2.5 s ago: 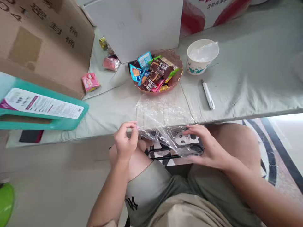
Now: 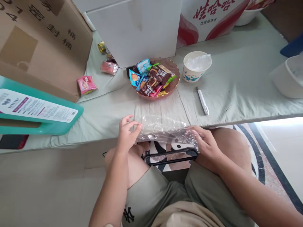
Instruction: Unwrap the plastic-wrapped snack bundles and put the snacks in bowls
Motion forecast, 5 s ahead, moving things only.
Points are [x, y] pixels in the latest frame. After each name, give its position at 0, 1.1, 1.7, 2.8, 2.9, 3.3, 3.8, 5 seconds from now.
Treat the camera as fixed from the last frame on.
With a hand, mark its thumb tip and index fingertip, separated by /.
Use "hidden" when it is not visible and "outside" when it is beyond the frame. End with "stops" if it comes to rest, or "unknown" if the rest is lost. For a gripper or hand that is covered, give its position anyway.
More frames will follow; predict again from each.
clear plastic wrap sheet: [163, 126] [162, 118] [161, 117] [162, 120] [162, 120] [163, 119] [166, 115] [185, 132]
left hand: [141, 124]/[140, 125] [132, 112]/[132, 119] [135, 115]/[136, 119] [138, 124]/[133, 126] [136, 124]/[131, 125] [156, 124]/[159, 117] [150, 123]/[154, 114] [164, 126]/[163, 128]
right hand: [190, 130]/[186, 135] [189, 115]/[186, 119] [192, 107]/[187, 115] [188, 110]/[190, 103] [188, 110]/[192, 102] [170, 124]/[165, 115] [165, 132]/[161, 119] unknown

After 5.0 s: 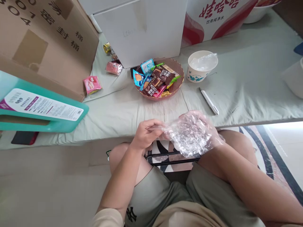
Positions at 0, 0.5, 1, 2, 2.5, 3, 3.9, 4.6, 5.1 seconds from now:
clear plastic wrap sheet: [188, 134] [182, 117] [181, 118] [173, 117] [174, 114] [174, 115] [175, 118] [215, 70] [208, 67]
left hand: [166, 128]/[166, 129] [164, 109]/[164, 108] [167, 112]/[168, 108] [164, 112]/[160, 105] [164, 114]/[160, 103] [166, 112]/[165, 110] [169, 122]/[169, 112] [160, 108]/[161, 108] [129, 100]/[128, 103]

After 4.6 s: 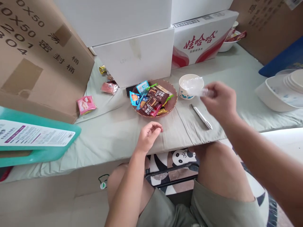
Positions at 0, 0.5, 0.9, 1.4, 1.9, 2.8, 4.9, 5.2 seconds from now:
clear plastic wrap sheet: [205, 93] [199, 89] [195, 86] [192, 84] stops
clear plastic wrap sheet: [109, 88] [109, 88] [109, 88] [109, 88] [109, 88] [105, 99] [165, 133] [161, 126]
pink snack in clear packet: [109, 88] [109, 88] [109, 88] [109, 88] [109, 88] [105, 99] [165, 133] [161, 126]
left hand: [160, 128]/[160, 128] [128, 122]/[126, 125] [121, 116]/[120, 119] [139, 111]/[132, 104] [119, 105]/[117, 104] [92, 117]/[94, 119] [175, 151]/[167, 123] [163, 134]/[165, 123]

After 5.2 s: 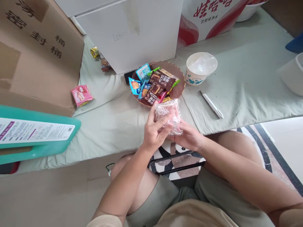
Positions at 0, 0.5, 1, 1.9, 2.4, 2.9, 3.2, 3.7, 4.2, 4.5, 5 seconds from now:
clear plastic wrap sheet: [168, 117] [178, 121] [176, 124] [179, 124] [179, 124] [179, 120] [178, 120] [178, 122] [177, 120] [176, 122] [183, 120]
pink snack in clear packet: [168, 117] [178, 121] [177, 124] [180, 125] [180, 124] [179, 121] [178, 120] [179, 122] [178, 120] [177, 122] [182, 120]
white utility knife: [212, 105] [212, 105] [210, 101] [204, 107] [202, 106] [204, 127] [196, 142] [200, 152] [230, 119] [218, 105] [222, 100]
left hand: [171, 126]/[173, 113] [181, 128]/[170, 111] [179, 123]/[173, 120] [182, 124]/[174, 125] [182, 123]/[174, 125] [179, 120]/[172, 120] [180, 122]/[171, 123] [177, 120]/[171, 123] [175, 120]/[167, 111] [170, 125]/[167, 110] [175, 123]/[175, 115]
right hand: [175, 123]/[169, 118] [179, 126]/[178, 115] [205, 105]/[209, 98] [202, 111]/[196, 112] [199, 110]/[195, 112] [199, 124]/[192, 133] [186, 128]/[185, 138] [188, 141]/[188, 152] [216, 128]/[213, 126] [214, 111]/[215, 98] [199, 124]/[195, 124]

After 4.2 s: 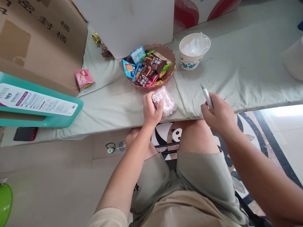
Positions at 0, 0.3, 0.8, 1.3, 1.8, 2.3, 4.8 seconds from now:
clear plastic wrap sheet: [164, 102] [164, 105] [170, 103] [168, 102] [173, 103] [172, 111] [175, 107]
pink snack in clear packet: [164, 102] [164, 105] [169, 103] [172, 98] [174, 99] [174, 100] hidden
white utility knife: [207, 97] [201, 87] [197, 81] stops
left hand: [161, 101]/[155, 93] [158, 107]/[156, 92] [163, 105]/[163, 98] [136, 100]/[136, 99] [153, 103]/[154, 99] [155, 115]/[156, 108] [144, 98]/[147, 100]
right hand: [199, 109]/[198, 109] [201, 94]/[203, 81] [184, 106]/[180, 106] [201, 94]/[197, 89] [195, 102]/[192, 105] [186, 117]/[177, 117] unknown

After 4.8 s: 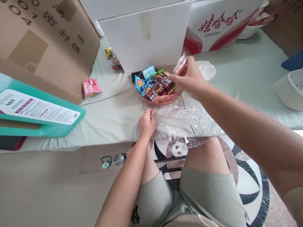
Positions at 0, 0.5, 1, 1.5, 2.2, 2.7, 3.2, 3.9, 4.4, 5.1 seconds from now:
clear plastic wrap sheet: [185, 124] [182, 124] [178, 127] [175, 125] [173, 125] [174, 122] [173, 123] [174, 122] [173, 123] [168, 124]
left hand: [154, 112]/[156, 114] [155, 113]/[156, 116] [156, 116]/[154, 121] [149, 113]/[146, 111] [146, 113]/[143, 113] [145, 114]/[142, 113] [146, 114]/[141, 113] [147, 114]/[144, 111] [145, 116]/[142, 115] [150, 123]/[150, 119]

